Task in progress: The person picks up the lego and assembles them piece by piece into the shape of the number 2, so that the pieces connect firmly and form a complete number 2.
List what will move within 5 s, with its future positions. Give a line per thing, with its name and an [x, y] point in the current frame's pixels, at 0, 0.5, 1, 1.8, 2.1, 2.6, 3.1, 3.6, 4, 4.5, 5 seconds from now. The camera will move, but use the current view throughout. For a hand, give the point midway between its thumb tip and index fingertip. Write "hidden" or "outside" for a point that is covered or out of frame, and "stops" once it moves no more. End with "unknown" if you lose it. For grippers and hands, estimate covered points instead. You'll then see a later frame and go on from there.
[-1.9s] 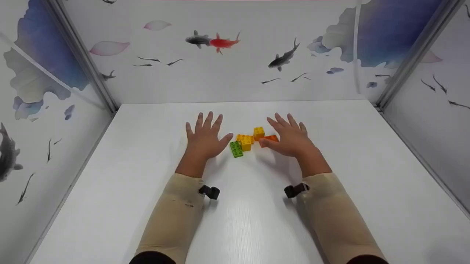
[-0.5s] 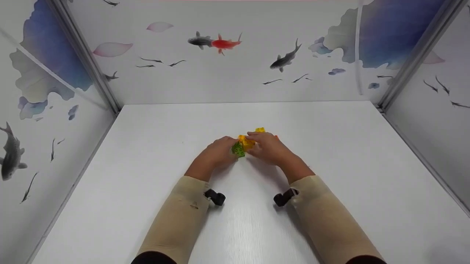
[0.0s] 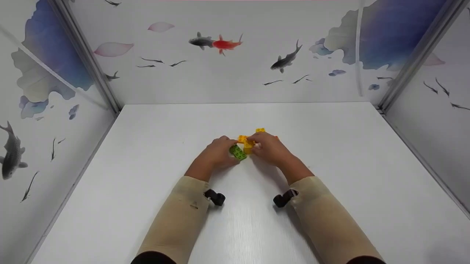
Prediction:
green flat lego plate: [238, 153] [242, 157] stops
yellow square lego brick: [248, 147] [249, 147] [243, 148] [236, 154] stops
right hand: [252, 145] [253, 145] [247, 146] [241, 153] [240, 152] [240, 153] [241, 153] [242, 151] [243, 151] [261, 136] [280, 137]

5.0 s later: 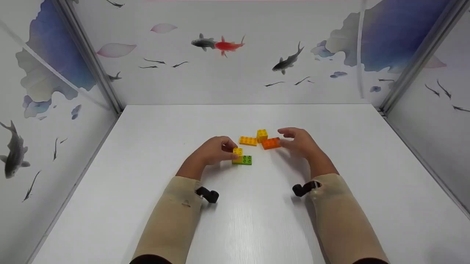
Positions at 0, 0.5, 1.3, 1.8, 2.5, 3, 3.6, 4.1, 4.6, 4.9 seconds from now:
orange rectangular lego brick: [271, 144] [272, 143] [267, 138] [254, 140] [245, 145] [244, 147] stops
right hand: [281, 139] [280, 142] [276, 138] [262, 140] [253, 145] [252, 147] [252, 149] [252, 150] [251, 150] [254, 146]

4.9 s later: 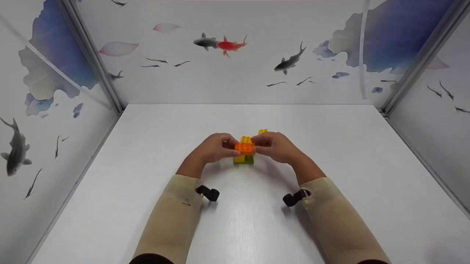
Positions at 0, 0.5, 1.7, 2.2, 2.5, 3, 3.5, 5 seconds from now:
yellow square lego brick: [263, 131] [263, 131] [264, 134] [260, 135] [256, 138] [251, 142] stops
right hand: [256, 145] [271, 134] [268, 132] [264, 133] [260, 136] [256, 139] [256, 141] [261, 135]

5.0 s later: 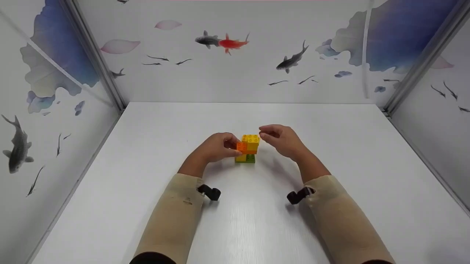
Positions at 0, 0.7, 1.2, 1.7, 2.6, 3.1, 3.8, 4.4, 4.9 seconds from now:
yellow flat lego plate: [245, 138] [245, 138] [246, 137] [255, 128] [253, 130] [249, 135] stops
right hand: [262, 134] [260, 138] [260, 140] [264, 132] [261, 133] [256, 138] stops

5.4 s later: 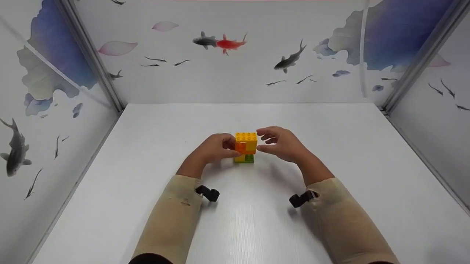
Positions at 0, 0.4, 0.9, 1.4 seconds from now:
yellow square lego brick: [251, 146] [252, 146] [252, 141] [253, 136]
yellow flat lego plate: [246, 136] [246, 137] [247, 132] [248, 127]

